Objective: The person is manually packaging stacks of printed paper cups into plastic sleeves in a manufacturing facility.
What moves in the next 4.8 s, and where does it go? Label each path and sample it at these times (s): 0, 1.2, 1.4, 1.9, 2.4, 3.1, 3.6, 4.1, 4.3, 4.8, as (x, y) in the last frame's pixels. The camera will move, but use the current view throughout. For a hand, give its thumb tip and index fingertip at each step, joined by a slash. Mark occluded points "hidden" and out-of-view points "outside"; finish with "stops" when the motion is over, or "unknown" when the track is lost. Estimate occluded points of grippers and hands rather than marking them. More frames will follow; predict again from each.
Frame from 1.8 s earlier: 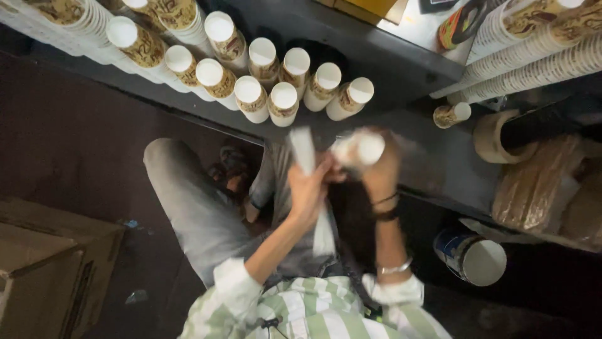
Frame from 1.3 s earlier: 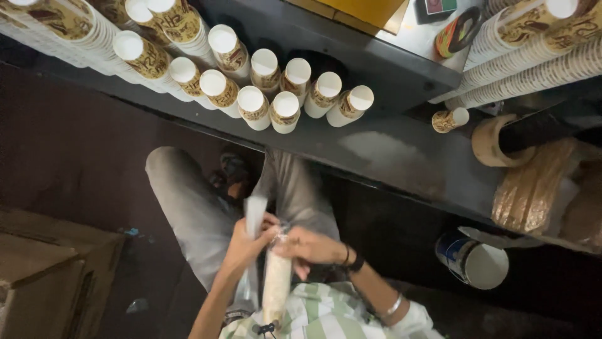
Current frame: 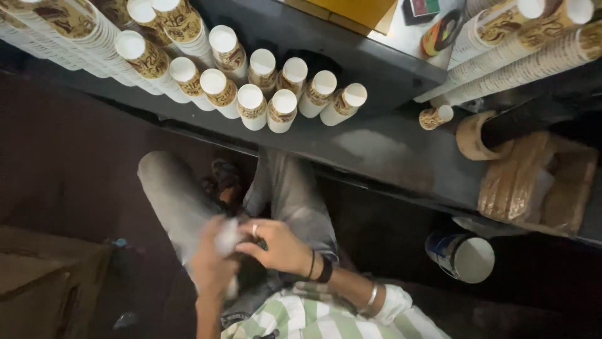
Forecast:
bundle of clear plastic sleeves: (227, 247) (261, 240) (243, 230) (244, 222) (270, 194) (239, 256) outside (225, 234) (243, 233) (232, 227)
stack of printed paper cups: (281, 111) (281, 111) (281, 111) (281, 111) (285, 144) (265, 265) outside hidden hidden hidden
clear plastic sleeve: hidden (252, 251) (271, 236) (281, 231) (275, 146) (263, 256) outside hidden hidden hidden
clear plastic sleeve: hidden hidden hidden hidden hidden hidden hidden hidden (239, 231) (230, 279)
left hand: (232, 240)/(218, 220) (271, 219)/(273, 214) (265, 217)/(266, 218) (268, 208)/(268, 213) (267, 155)/(271, 154) (255, 236)/(266, 226) outside (245, 232)/(227, 202) (261, 232)/(250, 210) (250, 218)/(256, 218)
right hand: (242, 250)/(239, 234) (290, 199)/(284, 199) (299, 207)/(291, 220) (300, 210)/(299, 205) (300, 140)/(297, 126) (281, 188)/(272, 183) (272, 204)/(267, 194) (235, 232)/(235, 227) (263, 219)/(268, 223) (294, 229)/(286, 229)

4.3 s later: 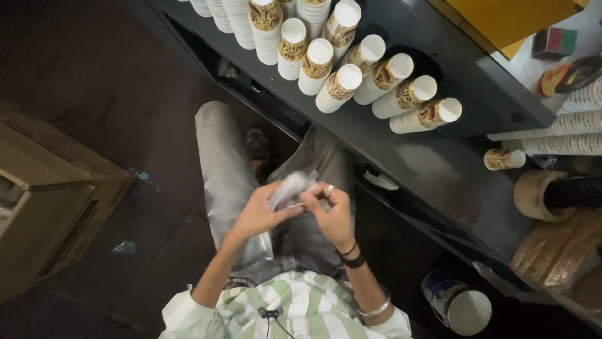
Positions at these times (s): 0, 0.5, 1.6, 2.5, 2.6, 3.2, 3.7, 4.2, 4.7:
bundle of clear plastic sleeves: (278, 202) (269, 193) (279, 202) (281, 189) (281, 186) (215, 213) (175, 268) (248, 228) (308, 214)
stack of printed paper cups: (340, 89) (340, 89) (340, 89) (270, 195) (253, 263) (252, 233) outside hidden hidden
stack of printed paper cups: (315, 67) (315, 67) (315, 67) (315, 67) (315, 67) (315, 67) (330, 94) (413, 171) (442, 135)
clear plastic sleeve: (297, 196) (304, 233) (254, 219) (261, 198) (256, 256) (250, 228) outside hidden hidden
left hand: (295, 208)/(292, 183) (288, 191)/(292, 193) (297, 207)/(301, 200) (297, 167)/(299, 165) (297, 195)/(296, 191) (240, 219)/(236, 200) (137, 234)/(158, 224) (259, 197)/(263, 195) (316, 196)/(324, 194)
right hand: (304, 196)/(306, 202) (337, 216)/(330, 213) (309, 221)/(307, 220) (305, 185)/(302, 186) (282, 238)/(280, 246) (281, 185)/(282, 171) (300, 104)/(342, 86) (384, 171)/(415, 164) (415, 140)/(429, 140)

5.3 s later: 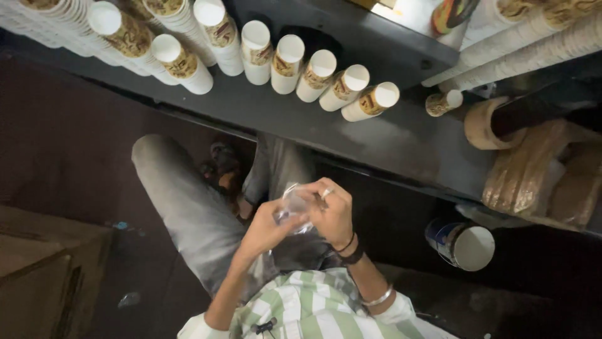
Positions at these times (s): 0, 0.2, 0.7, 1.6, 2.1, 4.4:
bundle of clear plastic sleeves: (277, 221) (273, 209) (261, 218) (290, 183) (308, 208) (133, 262)
stack of printed paper cups: (371, 103) (371, 103) (371, 103) (371, 103) (344, 165) hidden
clear plastic sleeve: (297, 209) (300, 188) (224, 234) (312, 210) (339, 163) hidden
left hand: (301, 214)/(301, 208) (295, 232)/(287, 200) (268, 199)/(273, 193) (314, 185)/(314, 189) (318, 171)/(319, 170) (101, 244)/(116, 234)
right hand: (306, 192)/(304, 186) (316, 182)/(310, 183) (279, 194)/(274, 189) (347, 179)/(344, 178) (352, 145)/(353, 141) (560, 84)/(550, 58)

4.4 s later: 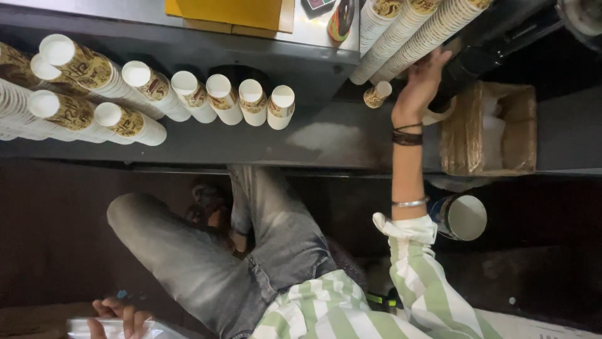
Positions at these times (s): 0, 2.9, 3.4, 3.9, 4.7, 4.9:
bundle of clear plastic sleeves: (122, 330) (145, 297) (143, 300) (158, 302) (157, 288) (202, 284)
left hand: (87, 322)/(99, 307) (114, 280)/(124, 275) (117, 285)/(125, 278) (129, 282)/(136, 276) (153, 268)/(159, 264) (195, 251)/(203, 246)

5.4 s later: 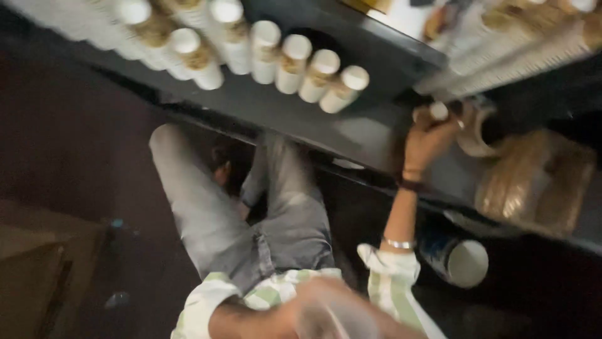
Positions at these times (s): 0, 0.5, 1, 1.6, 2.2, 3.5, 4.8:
bundle of clear plastic sleeves: (334, 320) (198, 194) (133, 134) (163, 108) (311, 153) (264, 221) (273, 205)
stack of printed paper cups: (197, 58) (197, 58) (194, 96) (165, 46) (362, 118) (376, 133) (372, 135)
stack of printed paper cups: (155, 36) (155, 36) (155, 36) (168, 80) (330, 128) (350, 122) (350, 122)
short stack of printed paper cups: (432, 115) (299, 140) (163, 83) (156, 32) (382, 108) (394, 127) (420, 130)
left hand: (351, 278)/(378, 279) (262, 298)/(276, 324) (142, 114)/(127, 96) (182, 103)/(143, 81) (325, 155)/(314, 129) (248, 194)/(272, 188) (288, 194)/(290, 195)
right hand: (424, 110)/(443, 108) (282, 147)/(297, 122) (146, 89)/(160, 50) (119, 64)/(132, 34) (327, 133)/(349, 106) (356, 142)/(371, 134) (395, 154)/(434, 145)

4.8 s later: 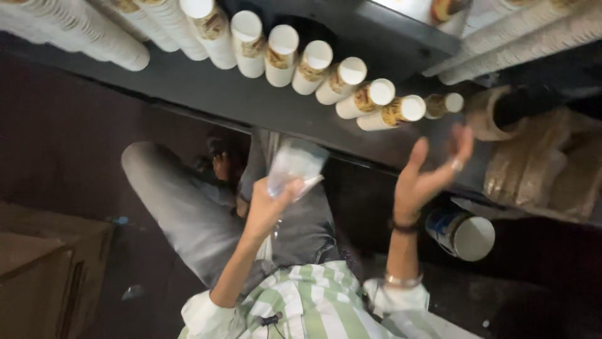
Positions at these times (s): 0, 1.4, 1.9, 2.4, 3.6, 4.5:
bundle of clear plastic sleeves: (280, 193) (256, 200) (265, 201) (302, 213) (251, 232) (248, 220)
stack of printed paper cups: (390, 114) (390, 114) (390, 114) (390, 114) (259, 265) outside
clear plastic sleeve: (303, 165) (291, 198) (301, 212) (325, 242) (224, 282) outside
left hand: (297, 182)/(298, 181) (281, 192)/(279, 188) (279, 196)/(284, 188) (322, 220)/(325, 216) (268, 224)/(278, 214) (270, 226)/(241, 188)
right hand: (420, 140)/(468, 130) (304, 179)/(293, 167) (321, 179)/(318, 198) (331, 222)/(324, 214) (276, 174)/(268, 169) (275, 203)/(276, 201)

